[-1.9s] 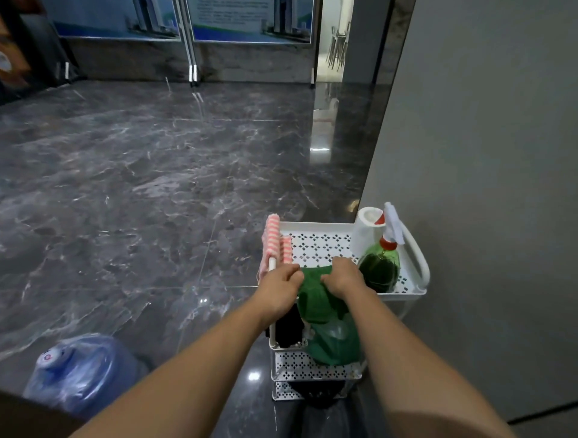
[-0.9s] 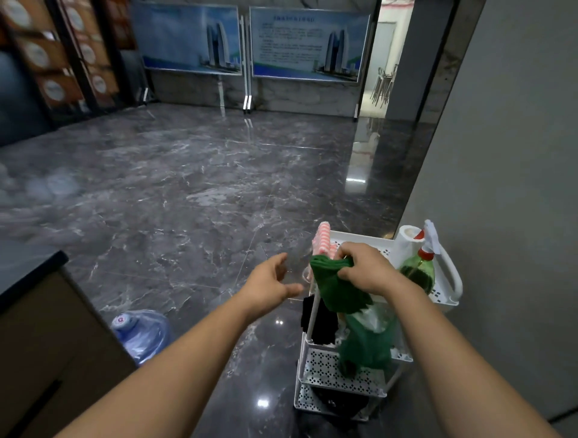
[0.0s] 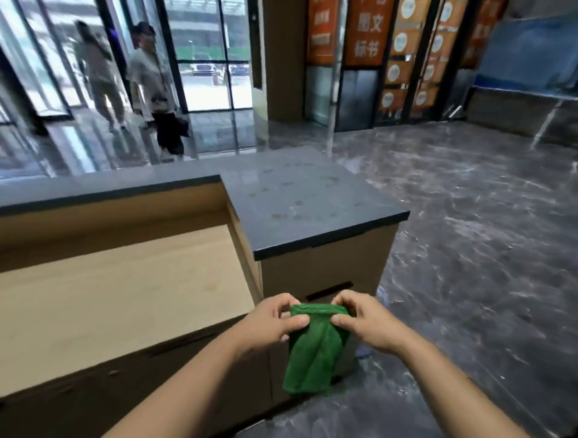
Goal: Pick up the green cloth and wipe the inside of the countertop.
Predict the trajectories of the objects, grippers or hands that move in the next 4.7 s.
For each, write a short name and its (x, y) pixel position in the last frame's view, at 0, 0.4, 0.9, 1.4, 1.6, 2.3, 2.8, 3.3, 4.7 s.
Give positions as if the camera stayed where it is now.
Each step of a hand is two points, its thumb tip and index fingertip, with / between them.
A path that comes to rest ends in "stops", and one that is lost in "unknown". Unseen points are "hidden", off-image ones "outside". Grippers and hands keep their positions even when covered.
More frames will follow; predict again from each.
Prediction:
green cloth: (315, 348) (229, 338) (152, 316) (145, 297) (148, 299) (210, 268) (153, 303) (188, 298) (209, 264)
left hand: (308, 319)/(303, 318) (213, 323)/(211, 320) (132, 304)/(130, 301) (124, 295)/(127, 278) (119, 312)/(116, 285) (129, 316)/(129, 287) (125, 319)/(127, 285) (125, 319)/(129, 289) (126, 319)/(128, 294)
right hand: (332, 321)/(334, 317) (241, 307)/(239, 303) (163, 288)/(162, 284) (150, 270)/(154, 256) (133, 297)/(148, 289) (202, 262)/(210, 249) (131, 301)/(139, 284) (171, 290)/(188, 272) (194, 260)/(203, 246)

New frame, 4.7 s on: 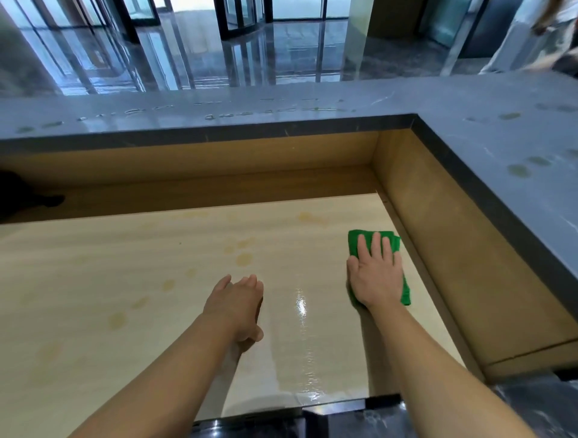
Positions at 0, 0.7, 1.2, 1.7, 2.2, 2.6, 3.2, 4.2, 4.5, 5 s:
green cloth: (377, 266) (360, 250) (273, 232) (323, 219) (343, 207) (279, 203) (349, 200) (171, 218) (268, 231) (139, 252)
left hand: (264, 331)/(260, 286) (261, 290)/(248, 273) (247, 270)/(239, 203) (246, 271)/(247, 205) (249, 270)/(249, 210) (248, 268)/(250, 209) (249, 267)/(250, 207) (103, 307)/(117, 240) (103, 310)/(115, 239) (93, 330)/(107, 273)
right hand: (354, 254)/(363, 232) (346, 239)/(352, 218) (261, 224)/(265, 205) (300, 209)/(311, 192) (331, 196)/(336, 182) (256, 197)/(258, 182) (329, 191)/(339, 182) (158, 218)/(158, 197) (257, 222)/(267, 201) (119, 256)/(124, 227)

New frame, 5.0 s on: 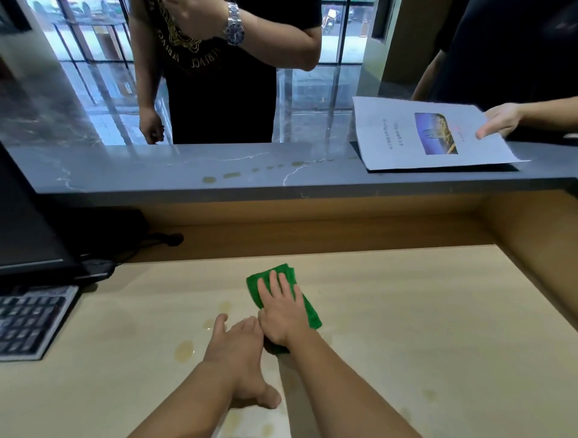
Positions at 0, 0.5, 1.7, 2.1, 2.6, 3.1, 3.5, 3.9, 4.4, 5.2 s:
green cloth: (282, 301) (421, 326) (355, 396) (433, 404) (350, 428) (289, 429) (306, 420) (174, 431) (298, 327) (305, 272)
left hand: (281, 394)/(265, 324) outside/(281, 340) outside/(273, 385) outside/(275, 367) outside/(189, 406) outside/(124, 424) outside/(93, 432) outside/(92, 396) (124, 392)/(123, 341) (156, 333)/(155, 292)
right hand: (265, 304)/(263, 273) (409, 314)/(410, 285) (337, 399)/(334, 344) (426, 402)/(415, 352) (322, 423)/(337, 370) outside/(267, 379) (274, 414)/(292, 365) outside/(141, 397) (274, 318)/(284, 287) (292, 265)/(292, 244)

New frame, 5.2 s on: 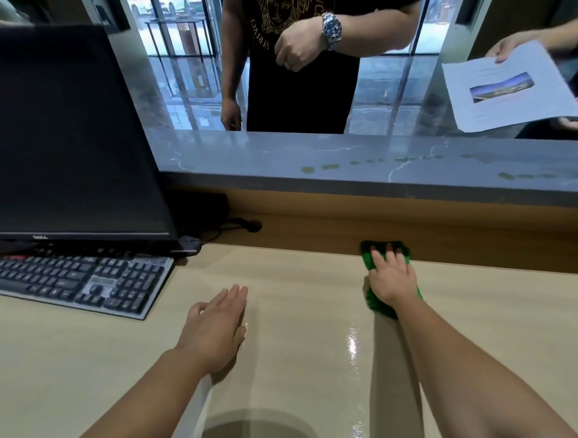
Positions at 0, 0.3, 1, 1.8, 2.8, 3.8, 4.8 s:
green cloth: (388, 277) (306, 271) (401, 255) (352, 282) (255, 389) outside outside
left hand: (244, 316)/(245, 276) (243, 328)/(245, 287) (246, 337)/(247, 301) (241, 344)/(240, 303) outside/(174, 391) outside outside/(230, 386)
right hand: (375, 268)/(375, 245) (286, 273)/(279, 242) (381, 246)/(388, 226) (337, 280)/(328, 252) (239, 397)/(225, 354) outside/(302, 416) (464, 425)/outside

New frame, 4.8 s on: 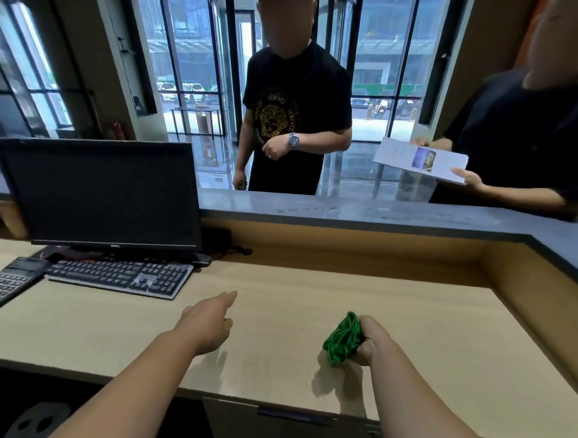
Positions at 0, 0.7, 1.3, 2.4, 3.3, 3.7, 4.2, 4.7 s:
green cloth: (343, 340) (338, 220) (283, 212) (285, 203) (344, 207) (292, 211) (394, 216) (428, 214)
left hand: (228, 315)/(234, 286) (257, 249)/(257, 229) (232, 232)/(234, 214) (234, 218)/(244, 198) (247, 217)/(259, 197) (259, 216)/(270, 196) (333, 223)/(342, 202) (352, 226)/(358, 209)
right hand: (346, 328)/(346, 328) (335, 213)/(333, 207) (269, 210)/(274, 196) (274, 199)/(279, 193) (342, 203)/(342, 195) (285, 209)/(279, 198) (390, 210)/(382, 201) (417, 212)/(413, 207)

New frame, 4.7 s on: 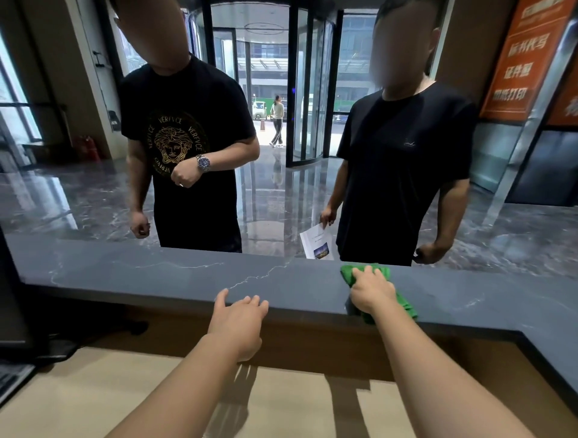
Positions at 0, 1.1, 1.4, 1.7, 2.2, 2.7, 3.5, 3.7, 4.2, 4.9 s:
green cloth: (375, 289) (400, 300) (360, 303) (451, 307) (392, 287) (460, 286) (482, 322) (503, 332) (492, 307) outside
left hand: (248, 323)/(266, 289) (284, 337)/(302, 292) (304, 335)/(321, 291) (337, 335)/(354, 297) (355, 332)/(356, 308) (345, 331)/(359, 299) (353, 359)/(375, 307) (369, 360)/(393, 308) (441, 358)/(453, 306) (508, 355)/(517, 308)
right hand: (359, 286)/(356, 274) (388, 294)/(380, 272) (355, 297)/(340, 275) (448, 298)/(431, 278) (382, 283)/(370, 268) (459, 284)/(448, 265) (496, 317)/(465, 294) (517, 326)/(492, 313) (506, 303)/(473, 283) outside/(562, 287)

